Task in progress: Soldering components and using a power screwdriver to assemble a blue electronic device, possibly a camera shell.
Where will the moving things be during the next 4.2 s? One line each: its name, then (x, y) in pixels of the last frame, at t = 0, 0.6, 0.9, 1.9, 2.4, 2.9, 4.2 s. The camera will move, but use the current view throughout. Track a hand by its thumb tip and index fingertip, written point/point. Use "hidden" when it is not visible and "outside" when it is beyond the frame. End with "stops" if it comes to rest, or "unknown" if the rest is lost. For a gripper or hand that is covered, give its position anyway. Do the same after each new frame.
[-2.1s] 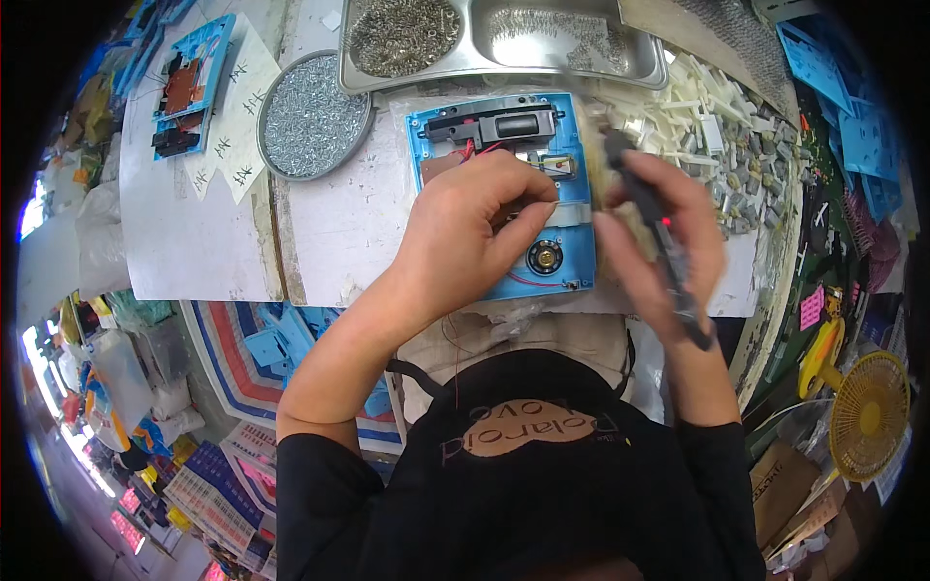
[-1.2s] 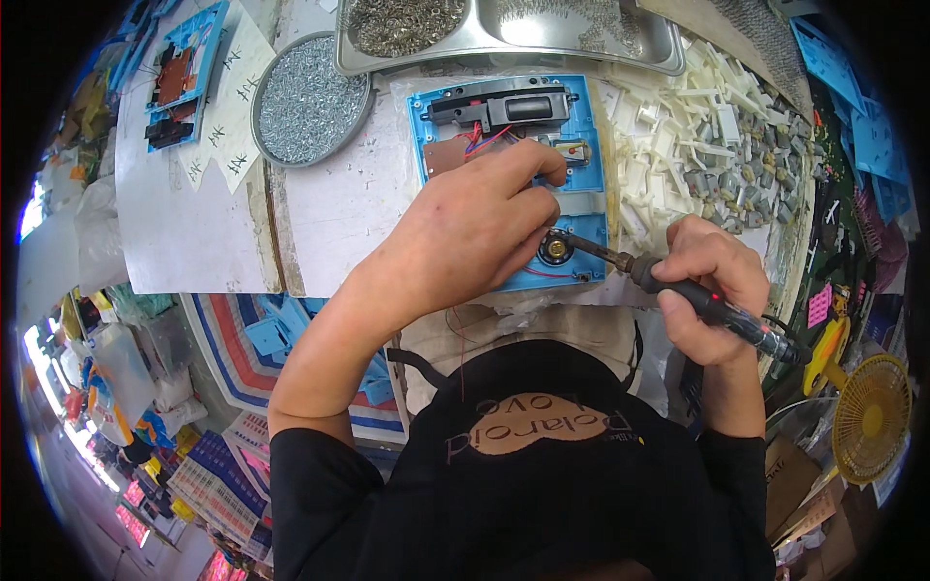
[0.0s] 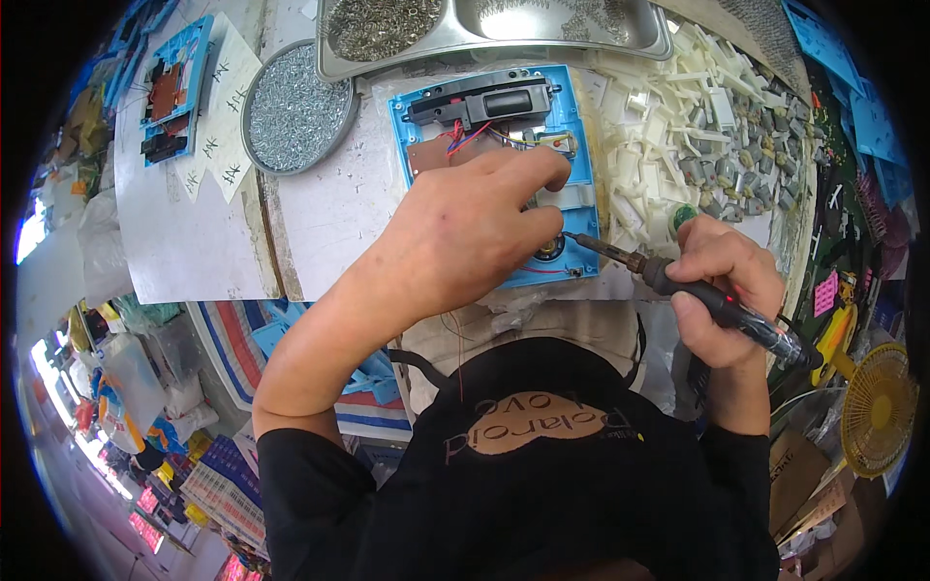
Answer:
black soldering iron: (689, 288) (690, 286) (720, 289) (756, 293) (890, 325) hidden hidden
left hand: (526, 234)/(534, 221) (524, 236)/(538, 223) (523, 235)/(538, 223) (532, 261)/(541, 235) (490, 257)/(502, 216) (491, 250)/(510, 214) (534, 202)/(529, 163)
right hand: (674, 301)/(679, 270) (667, 294)/(670, 262) (707, 302)/(714, 270) (754, 312)/(762, 277) (898, 330)/(898, 324) (807, 245)/(809, 209) (574, 164)/(584, 159)

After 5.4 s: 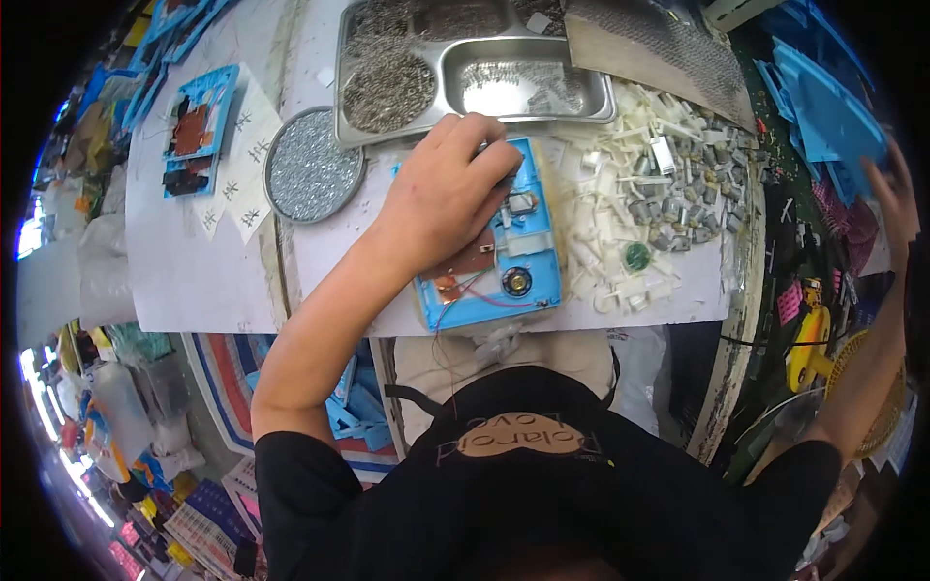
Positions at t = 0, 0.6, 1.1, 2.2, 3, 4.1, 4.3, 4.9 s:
blue device housing with circuit board and black mechanism: (487, 247) (479, 264) (479, 264) (461, 250) hidden hidden hidden hidden
blue plastic back cover: (831, 109) (459, 127) (489, 222) (478, 229) stops
left hand: (500, 186)/(511, 163) (437, 186)/(423, 128) (459, 257)/(421, 183) (453, 302)/(410, 215) (319, 180)/(310, 176) (390, 201)/(388, 203) (398, 198)/(393, 199) (414, 192)/(390, 197)
right hand: (865, 163)/(872, 135) (591, 136)/(597, 69) (552, 270)/(560, 197) (561, 289)/(528, 215) (347, 152)/(345, 141) (543, 133)/(538, 126) (542, 130)/(539, 118) (497, 128)/(485, 109)

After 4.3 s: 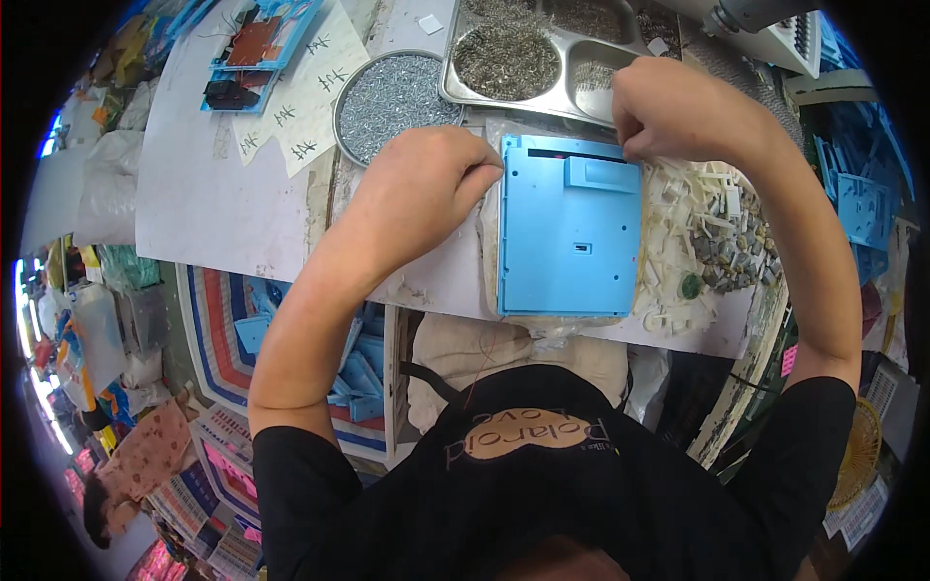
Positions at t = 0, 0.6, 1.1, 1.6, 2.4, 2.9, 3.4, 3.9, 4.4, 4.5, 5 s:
gray power screwdriver: (759, 13) (759, 13) (759, 13) hidden hidden hidden (765, 70) (815, 365) (799, 385) (786, 389) (774, 370)
left hand: (495, 171)/(484, 170) (505, 169)/(474, 167) (370, 122)/(355, 123) (359, 113)/(348, 119) (606, 283)/(607, 277) (554, 229)/(563, 203) (377, 99)/(369, 95) (577, 282)/(579, 272) (571, 280)/(576, 270) (573, 281)/(573, 274) (576, 286)/(570, 282)
right hand: (642, 147)/(640, 135) (618, 134)/(608, 112) (403, 103)/(407, 97) (625, 166)/(628, 153) (633, 230)/(641, 221) (774, 163)/(778, 156) unknown

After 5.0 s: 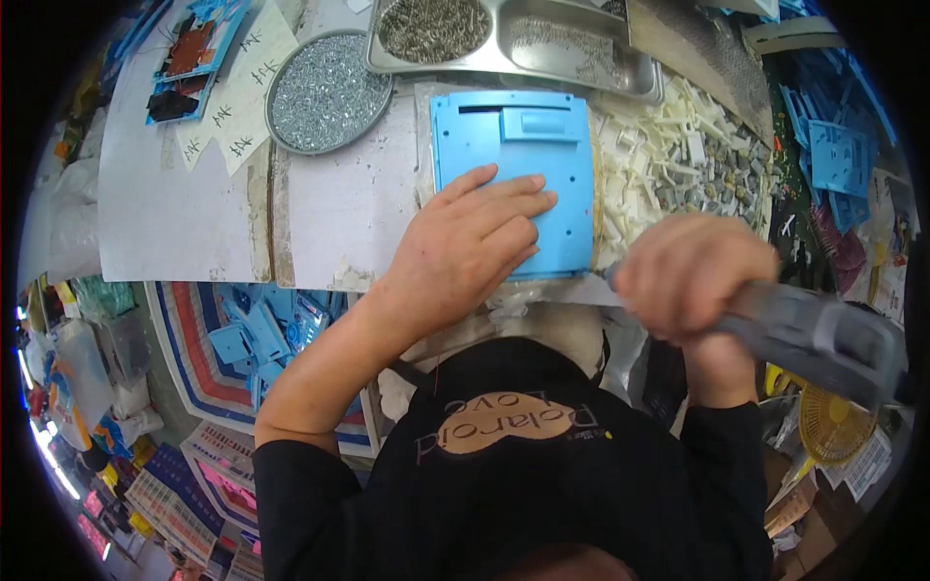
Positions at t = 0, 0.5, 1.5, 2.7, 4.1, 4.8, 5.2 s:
gray power screwdriver: (763, 320) (778, 263) (796, 205) (654, 11) (692, 121) (603, 246) (690, 249)
left hand: (529, 249)/(521, 244) (531, 251)/(526, 240) (524, 259)/(517, 243) (348, 108)/(334, 107) (435, 194)/(424, 186) (406, 229)/(378, 240) (446, 261)/(432, 253)
right hand: (693, 376)/(693, 333) (709, 283)/(713, 249) (842, 252)/(795, 156) outside (550, 159)/(453, 79) (380, 300)/(437, 254) (465, 413)/(458, 278)

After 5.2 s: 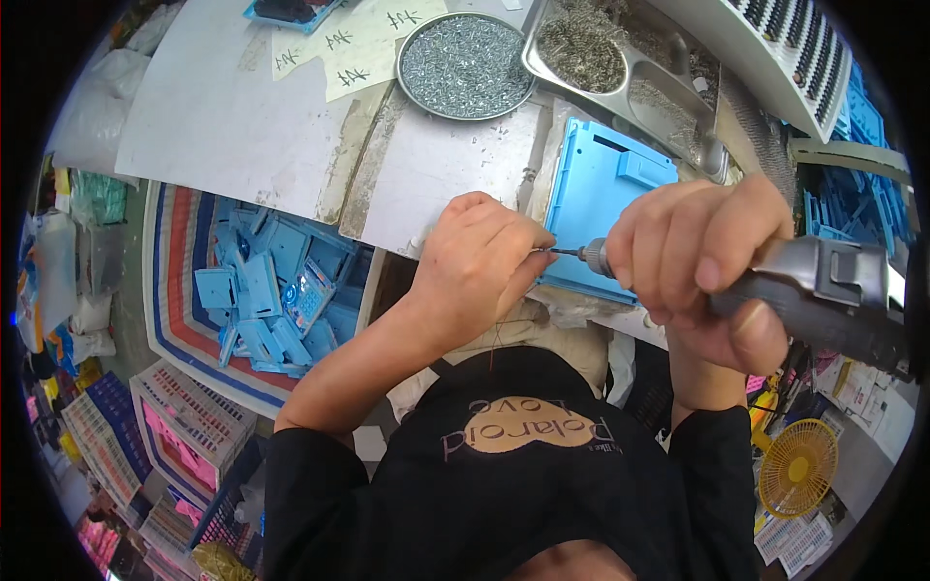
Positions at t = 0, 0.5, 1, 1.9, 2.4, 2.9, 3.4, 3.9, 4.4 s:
blue device housing with circuit board and black mechanism: hidden hidden (601, 289) (616, 221) (192, 288) hidden hidden hidden hidden
blue plastic back cover: (603, 203) (603, 203) (603, 203) (615, 215) (190, 285) hidden hidden hidden hidden
gray power screwdriver: (777, 288) (734, 332) (804, 335) (786, 315) (830, 293) (830, 226) (836, 125) stops
blue device housing with circuit board and white mechanism: outside outside outside outside outside outside outside (656, 234) (624, 216)
left hand: (541, 258)/(541, 246) (533, 277)/(576, 237) (559, 257)/(599, 227) (615, 207)/(628, 175) (199, 298)/(207, 303) (362, 1)/outside (472, 75)/(462, 58) (546, 296)/(560, 294) (540, 292)/(542, 280)
right hand: (755, 327)/(714, 261) (632, 357)/(636, 304) (788, 344)/(775, 293) (772, 299)/(758, 273) (853, 299)/(841, 269) (834, 242)/(824, 157) (723, 214)/(646, 181) (672, 231)/(687, 202) (651, 203)/(663, 208)

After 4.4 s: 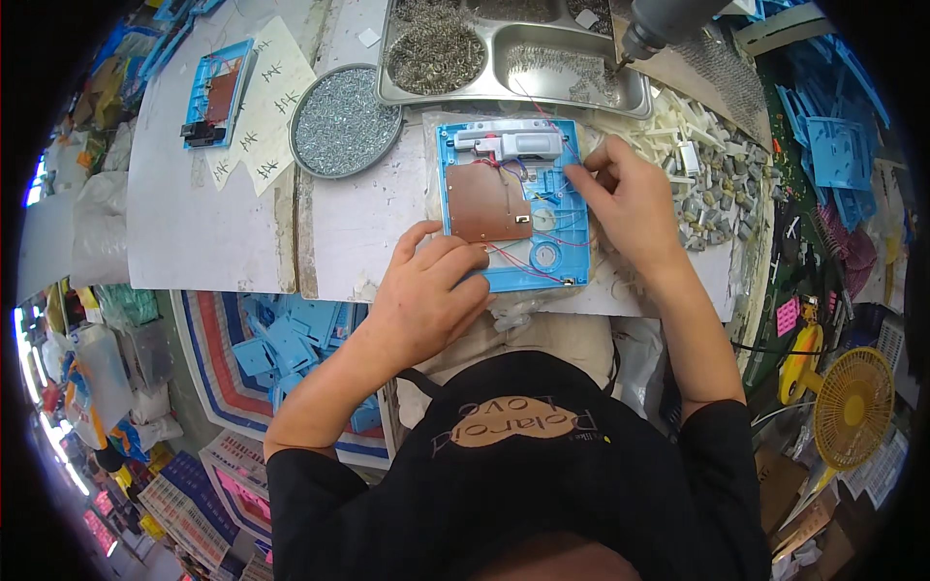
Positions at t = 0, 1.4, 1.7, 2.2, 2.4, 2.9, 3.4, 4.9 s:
left hand: (482, 300)/(473, 290) (464, 305)/(463, 289) (464, 306)/(467, 291) (462, 304)/(463, 292) (460, 301)/(466, 285) (461, 302)/(465, 285) (460, 303)/(464, 284) (553, 61)/(555, 50)
right hand: (573, 171)/(591, 170) (520, 279)/(514, 247) (738, 63)/(734, 56) outside unknown

